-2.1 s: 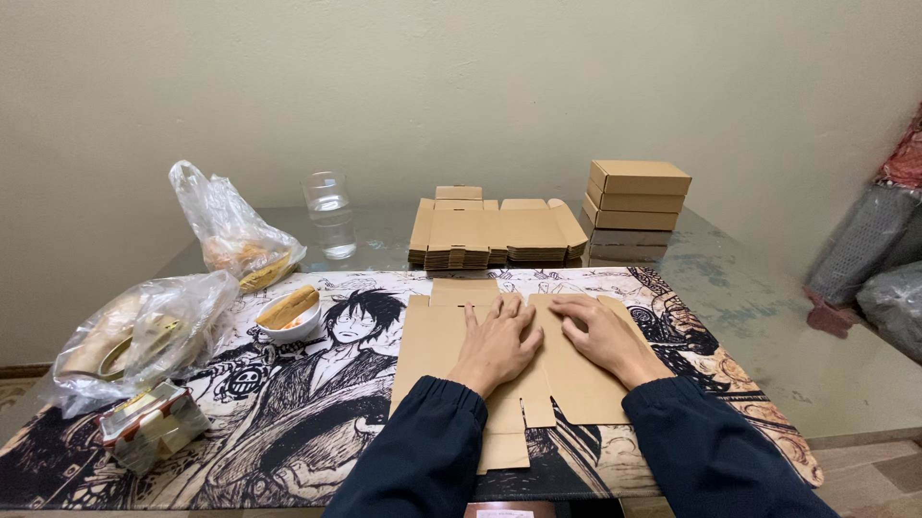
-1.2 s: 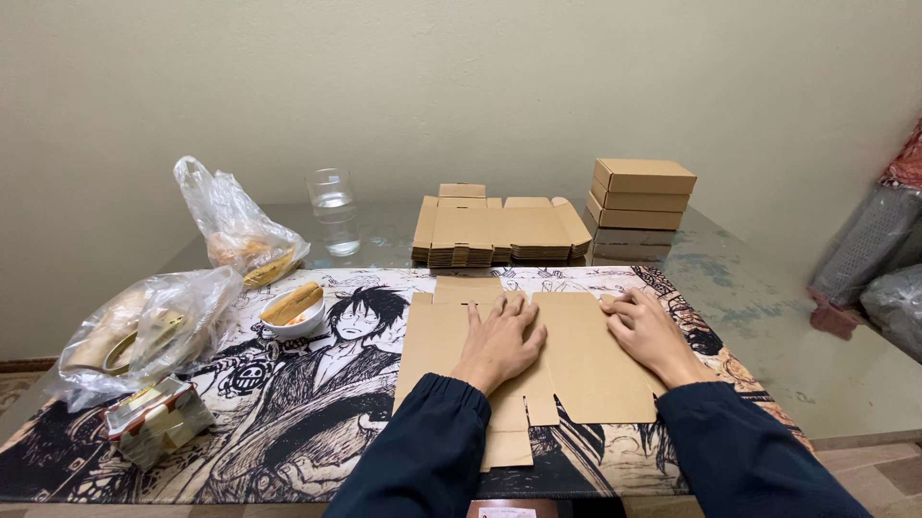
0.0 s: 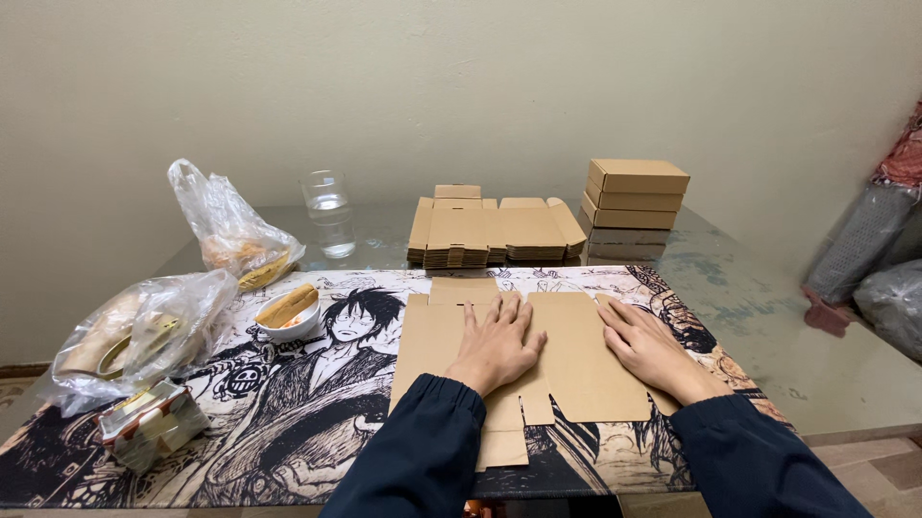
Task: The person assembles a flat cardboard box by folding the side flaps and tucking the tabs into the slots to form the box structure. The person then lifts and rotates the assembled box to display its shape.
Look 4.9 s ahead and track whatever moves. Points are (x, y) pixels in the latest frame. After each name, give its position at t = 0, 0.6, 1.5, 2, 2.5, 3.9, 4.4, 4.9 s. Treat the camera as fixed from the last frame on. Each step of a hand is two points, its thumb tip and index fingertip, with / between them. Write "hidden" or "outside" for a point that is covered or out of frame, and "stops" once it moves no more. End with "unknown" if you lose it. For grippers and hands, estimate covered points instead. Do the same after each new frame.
flat brown cardboard box blank: (521, 357) (522, 349) (522, 349) (522, 349) (522, 349) (521, 349) (526, 351) (562, 350)
left hand: (543, 340)/(531, 311) (543, 334)/(527, 309) (544, 340)/(526, 328) (555, 357)/(529, 321) (567, 373)/(534, 321) (557, 370)/(535, 324) (550, 346)/(535, 323) (531, 376)/(511, 336)
right hand: (602, 335)/(595, 314) (598, 321)/(591, 307) (630, 364)/(613, 344) (650, 380)/(623, 352) (651, 381)/(623, 353) (546, 392)/(540, 321) (540, 389)/(534, 323) (578, 392)/(569, 321)

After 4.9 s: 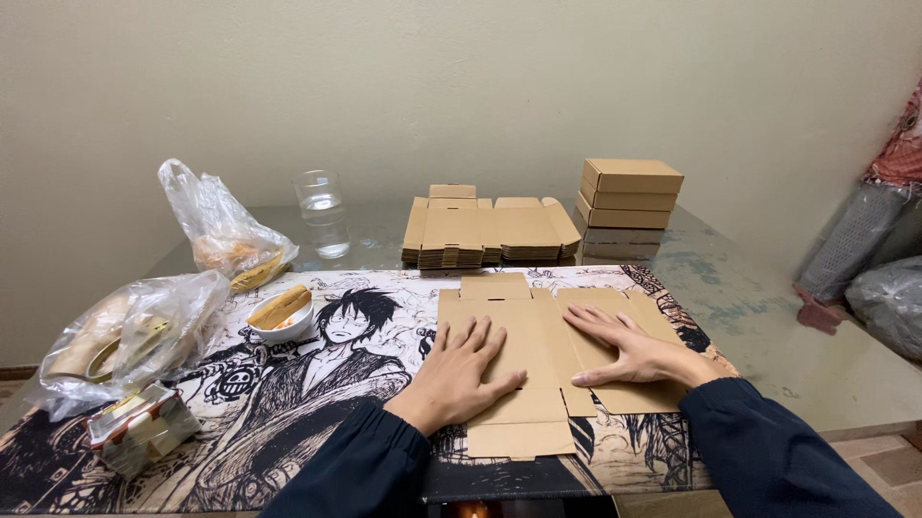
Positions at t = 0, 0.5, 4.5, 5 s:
right hand: (572, 393)/(563, 322) (527, 395)/(521, 315) stops

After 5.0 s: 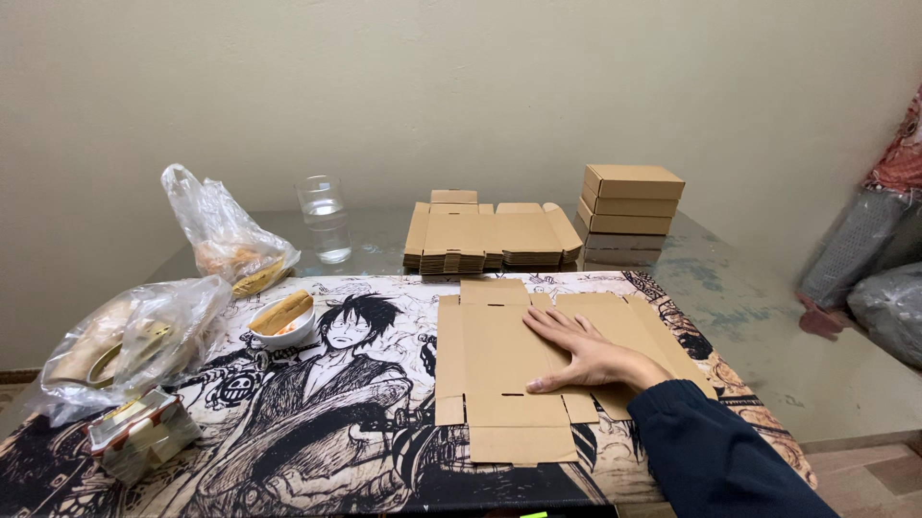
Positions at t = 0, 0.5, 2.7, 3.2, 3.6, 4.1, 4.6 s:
left hand: outside/(457, 474) outside/(554, 437) unknown
right hand: (530, 402)/(524, 325) (530, 402)/(524, 324) (472, 322)/(484, 301) (471, 322)/(481, 303) (470, 323)/(478, 299) (465, 323)/(478, 300) (472, 320)/(483, 271)

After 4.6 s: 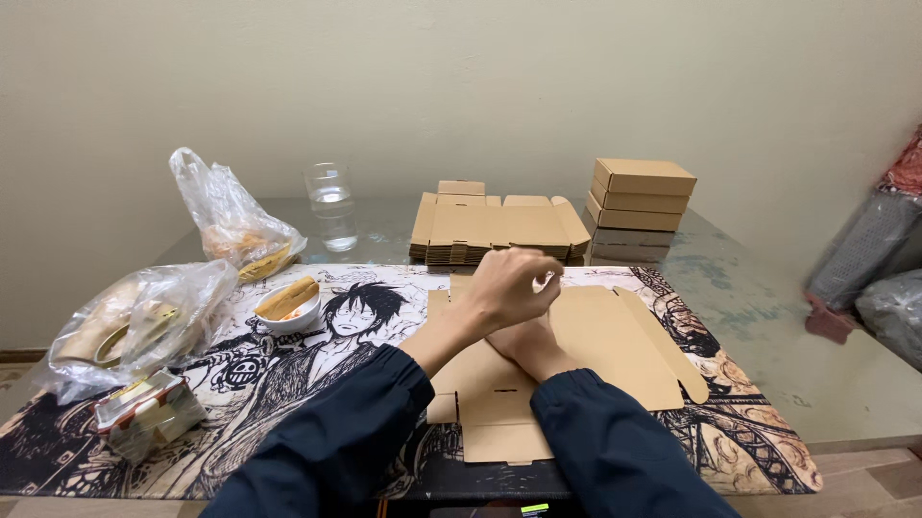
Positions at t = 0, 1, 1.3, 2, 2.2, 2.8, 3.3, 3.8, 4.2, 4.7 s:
left hand: (573, 286)/(568, 284) (494, 303)/(485, 292) (496, 310)/(485, 294) (497, 316)/(484, 297) (491, 333)/(481, 307) (488, 405)/(475, 351) (481, 417)/(473, 358) (481, 417)/(472, 358) (482, 415)/(473, 359) (478, 406)/(472, 358)
right hand: (477, 310)/(490, 261) (498, 324)/(508, 299) (537, 322)/(542, 298) (585, 315)/(600, 291) (589, 315)/(606, 293) (581, 312)/(603, 288) (542, 322)/(563, 298) (531, 338)/(532, 309) (594, 337)/(603, 309) (606, 352)/(617, 322)

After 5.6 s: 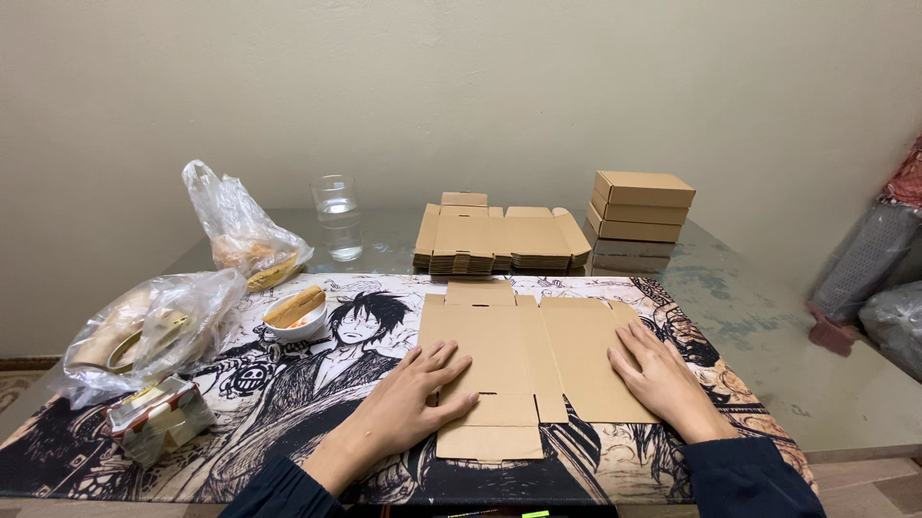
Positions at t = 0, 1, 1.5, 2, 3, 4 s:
flat brown cardboard box blank: (534, 357) (537, 357) (538, 357) (551, 336) (562, 286) (511, 247)
left hand: (476, 407)/(472, 365) (452, 377)/(436, 338) (446, 364)/(439, 326) (431, 334)/(425, 296) (379, 363)/(434, 286) (470, 341)/(465, 377)
right hand: (611, 358)/(619, 333) (634, 338)/(636, 326) (677, 320)/(659, 318) (734, 296)/(701, 297) (744, 307)/(736, 255) (553, 389)/(543, 363)

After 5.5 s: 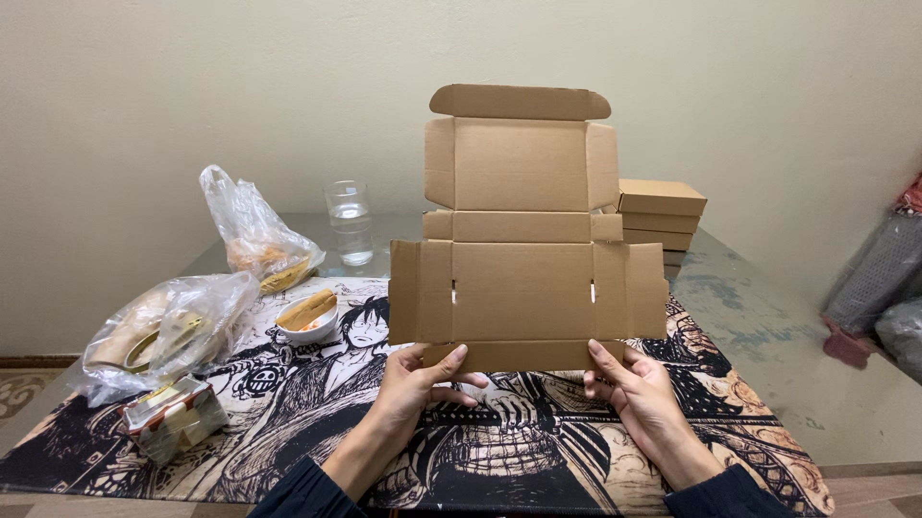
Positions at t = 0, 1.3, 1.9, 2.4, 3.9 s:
right hand: (595, 356)/(592, 353) (597, 355)/(594, 356) (600, 357)/(600, 357) (590, 359)/(599, 360) (592, 360)/(615, 354)

